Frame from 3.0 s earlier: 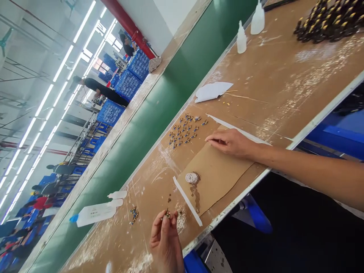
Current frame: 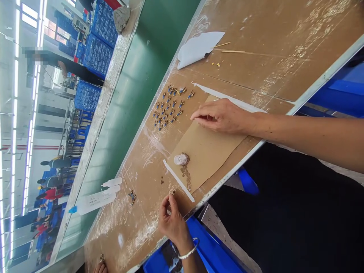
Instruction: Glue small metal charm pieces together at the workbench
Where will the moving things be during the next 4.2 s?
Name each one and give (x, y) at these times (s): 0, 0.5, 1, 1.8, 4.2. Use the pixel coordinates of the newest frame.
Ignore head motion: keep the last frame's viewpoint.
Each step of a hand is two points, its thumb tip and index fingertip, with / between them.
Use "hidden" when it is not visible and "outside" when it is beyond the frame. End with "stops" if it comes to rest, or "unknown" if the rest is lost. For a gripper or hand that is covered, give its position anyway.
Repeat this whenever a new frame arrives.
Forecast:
small metal charm piece: hidden hidden (174, 190) (186, 220) hidden
right hand: (198, 119)/(193, 123) (199, 119)/(193, 124) (198, 119)/(193, 122) (202, 204)/(198, 203) (212, 163)/(201, 164)

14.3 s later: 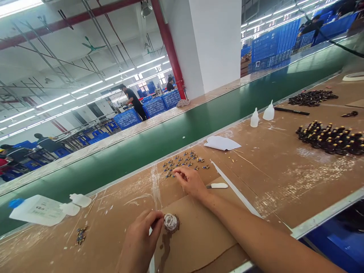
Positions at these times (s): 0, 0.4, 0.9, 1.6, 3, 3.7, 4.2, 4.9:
small metal charm piece: hidden hidden hidden (127, 252) (132, 240) (133, 238) stops
left hand: (162, 219)/(164, 223) (163, 218)/(165, 224) (164, 217)/(166, 223) (127, 256)/(124, 257) (129, 240)/(128, 247) (132, 236)/(127, 244) (133, 235)/(128, 243) (139, 235)/(132, 243)

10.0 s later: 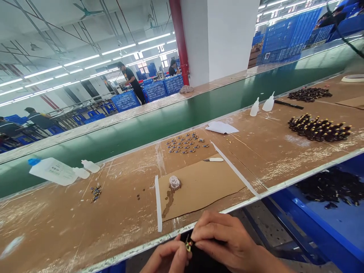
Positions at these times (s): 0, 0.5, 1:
small metal charm piece: (188, 245) (192, 247) (159, 189)
right hand: (199, 246)/(192, 244) (202, 247)/(196, 247) (218, 177)/(210, 175)

